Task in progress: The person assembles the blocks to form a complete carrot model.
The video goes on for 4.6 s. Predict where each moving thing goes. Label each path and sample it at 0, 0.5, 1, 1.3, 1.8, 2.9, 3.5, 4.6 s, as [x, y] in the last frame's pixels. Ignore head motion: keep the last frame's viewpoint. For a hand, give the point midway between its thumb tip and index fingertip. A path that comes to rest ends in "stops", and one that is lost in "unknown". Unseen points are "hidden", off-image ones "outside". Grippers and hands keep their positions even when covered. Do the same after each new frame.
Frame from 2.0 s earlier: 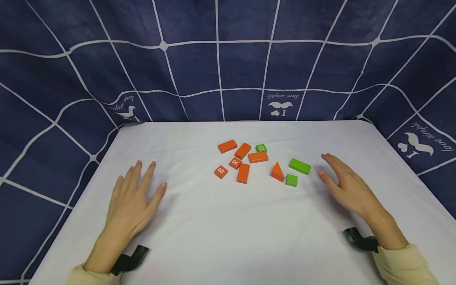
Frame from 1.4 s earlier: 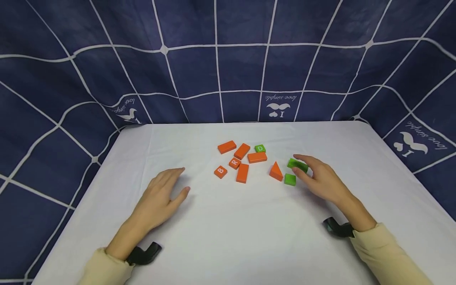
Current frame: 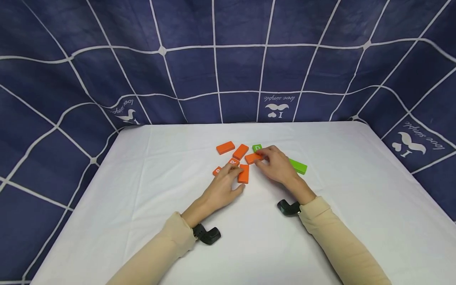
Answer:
orange rectangular block: [244, 174] [246, 177] [243, 177] [243, 177] [241, 182] [228, 202] stops
orange rectangular block: [254, 158] [255, 159] [256, 159] [256, 159] [256, 159] [249, 163] [240, 199] [239, 202]
left hand: [240, 178] [243, 180] [240, 177] [240, 178] [239, 185] [228, 207] stops
right hand: [254, 157] [252, 160] [254, 159] [255, 160] [255, 159] [247, 165] [237, 203] [235, 206]

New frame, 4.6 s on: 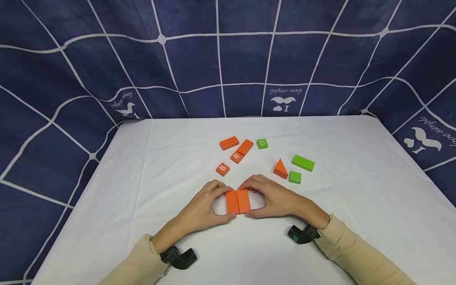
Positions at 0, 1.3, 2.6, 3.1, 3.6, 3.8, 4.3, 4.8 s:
orange rectangular block: [245, 147] [245, 147] [245, 147] [247, 148] [247, 160] [250, 169] [255, 188] [256, 199]
right hand: [240, 206] [240, 191] [243, 148] [245, 148] [246, 161] [248, 170] [253, 191] [254, 203]

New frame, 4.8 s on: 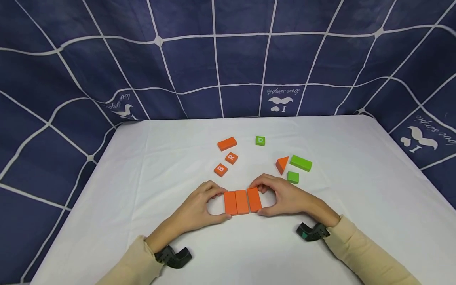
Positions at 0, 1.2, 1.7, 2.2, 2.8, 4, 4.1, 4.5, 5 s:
orange letter R block: [232, 158] [232, 158] [232, 158] [232, 158] [232, 158] [232, 158] [231, 159] [230, 163] [239, 173]
right hand: [252, 204] [251, 205] [250, 205] [249, 206] [247, 190] [231, 158] [231, 158] [231, 164] [240, 176]

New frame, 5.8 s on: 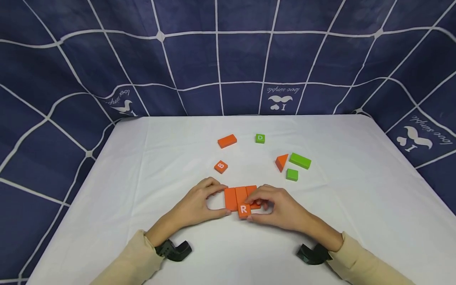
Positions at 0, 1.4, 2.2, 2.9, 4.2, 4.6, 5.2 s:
orange letter B block: [221, 166] [221, 166] [221, 166] [221, 166] [257, 207] [255, 217] [254, 215]
right hand: [244, 215] [241, 222] [243, 214] [222, 164] [258, 211] [257, 222] [256, 222]

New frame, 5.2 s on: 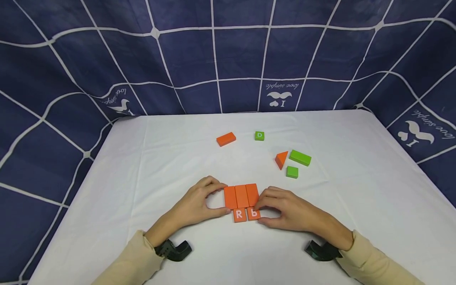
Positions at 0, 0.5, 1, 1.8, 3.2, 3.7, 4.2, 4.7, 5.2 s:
orange rectangular block: [226, 139] [226, 139] [226, 139] [226, 139] [227, 140] [229, 139] [238, 137] [248, 149] [253, 184]
right hand: [255, 221] [253, 221] [252, 218] [252, 211] [229, 138] [232, 138] [243, 140] [254, 154] [260, 189]

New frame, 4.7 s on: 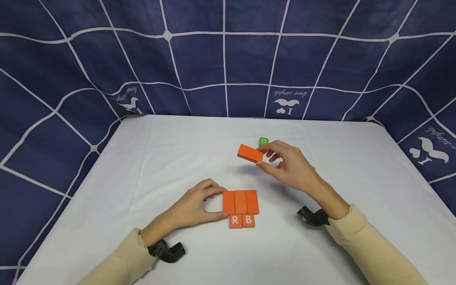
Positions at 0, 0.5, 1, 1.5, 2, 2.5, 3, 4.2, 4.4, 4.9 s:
orange rectangular block: [250, 154] [253, 189] [245, 226] [245, 234] [243, 236] [242, 236] stops
right hand: [256, 159] [260, 195] [252, 231] [253, 243] [251, 244] [248, 246] [249, 243] [259, 211] [270, 191] [283, 167]

